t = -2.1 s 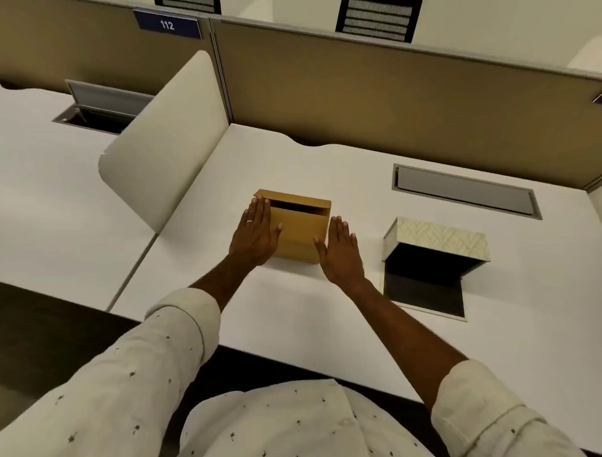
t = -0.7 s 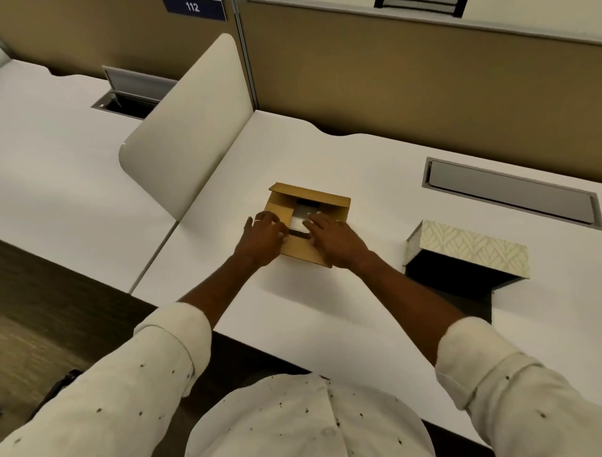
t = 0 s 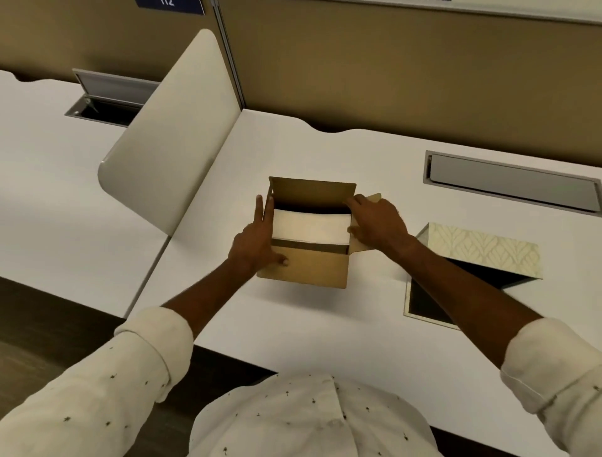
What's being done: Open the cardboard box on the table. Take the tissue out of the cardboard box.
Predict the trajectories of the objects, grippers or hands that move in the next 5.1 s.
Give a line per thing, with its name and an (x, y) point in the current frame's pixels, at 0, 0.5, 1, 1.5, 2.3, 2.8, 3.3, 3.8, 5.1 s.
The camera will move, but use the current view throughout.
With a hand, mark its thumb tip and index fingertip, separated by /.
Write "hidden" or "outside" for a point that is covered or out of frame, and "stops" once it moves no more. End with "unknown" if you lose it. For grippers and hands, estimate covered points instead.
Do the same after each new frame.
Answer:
brown cardboard box: (310, 233) (309, 227) (311, 226) (310, 221) (296, 234) stops
stack of white tissues: (311, 228) (311, 228) (311, 228) (311, 228) (311, 234) (305, 244) (301, 251) (302, 254) (297, 218)
left hand: (289, 266)/(270, 199) (277, 251)/(271, 180) (276, 261)/(267, 196) (284, 245)/(272, 195) (305, 239)/(299, 222) (302, 245)/(294, 230) (299, 248)/(295, 228) (295, 257)/(299, 238) (263, 224)/(267, 162)
right hand: (352, 229)/(352, 205) (327, 218)/(328, 168) (311, 215)/(329, 190) (320, 214)/(321, 200) (304, 231)/(319, 227) (299, 237)/(312, 235) (296, 244)/(311, 251) (292, 245)/(302, 242) (290, 239)/(294, 178)

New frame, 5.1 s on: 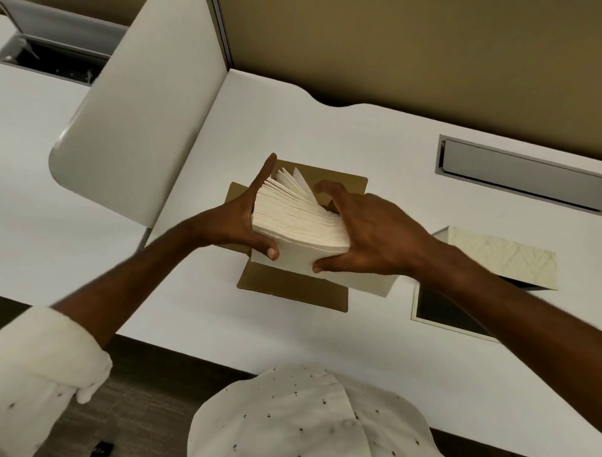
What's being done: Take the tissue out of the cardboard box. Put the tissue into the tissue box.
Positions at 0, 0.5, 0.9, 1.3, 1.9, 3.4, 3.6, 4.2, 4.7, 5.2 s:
stack of white tissues: (318, 236) (386, 244) (464, 282) (523, 327) (500, 325) (483, 301) stops
left hand: (281, 251)/(277, 158) (351, 270)/(316, 130) (387, 289)/(389, 185) (447, 318)/(435, 206) (475, 320)/(438, 269) (465, 283)/(447, 279) (450, 279)/(428, 280) (441, 287)/(427, 284) (440, 288)/(427, 282) (442, 286)/(431, 279)
right hand: (312, 265)/(315, 187) (390, 303)/(392, 180) (464, 350)/(490, 201) (517, 368)/(535, 225) (558, 326)/(528, 289) (520, 302)/(508, 294) (524, 303)/(512, 297) (516, 306)/(508, 296) stops

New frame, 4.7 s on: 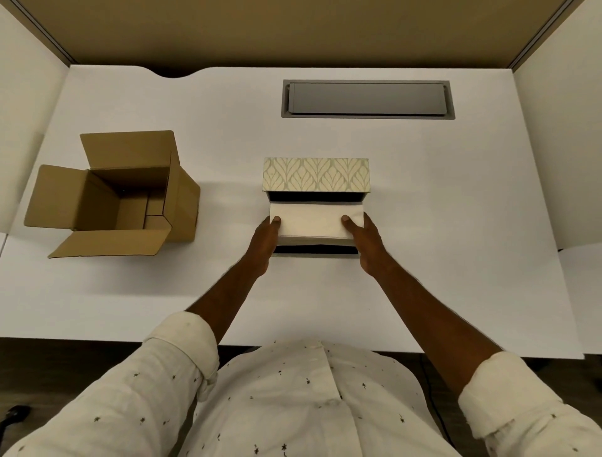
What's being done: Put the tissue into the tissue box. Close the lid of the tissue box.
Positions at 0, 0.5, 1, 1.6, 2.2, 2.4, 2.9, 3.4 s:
leaf-patterned tissue box: (316, 189) (316, 189) (316, 189) (316, 189) (315, 191) (314, 189) (311, 207) (316, 223)
left hand: (275, 218)/(275, 218) (276, 216)/(277, 213) (275, 220)/(274, 218) (275, 217)/(275, 215) (302, 245)/(303, 221) (312, 254)/(308, 223) (313, 256)/(314, 226) (292, 248)/(287, 216)
right hand: (344, 217)/(349, 212) (344, 218)/(350, 212) (344, 219)/(349, 212) (344, 216)/(348, 210) (355, 174)/(367, 155) (326, 178)/(329, 153) (335, 208)/(332, 178) (349, 249)/(332, 231)

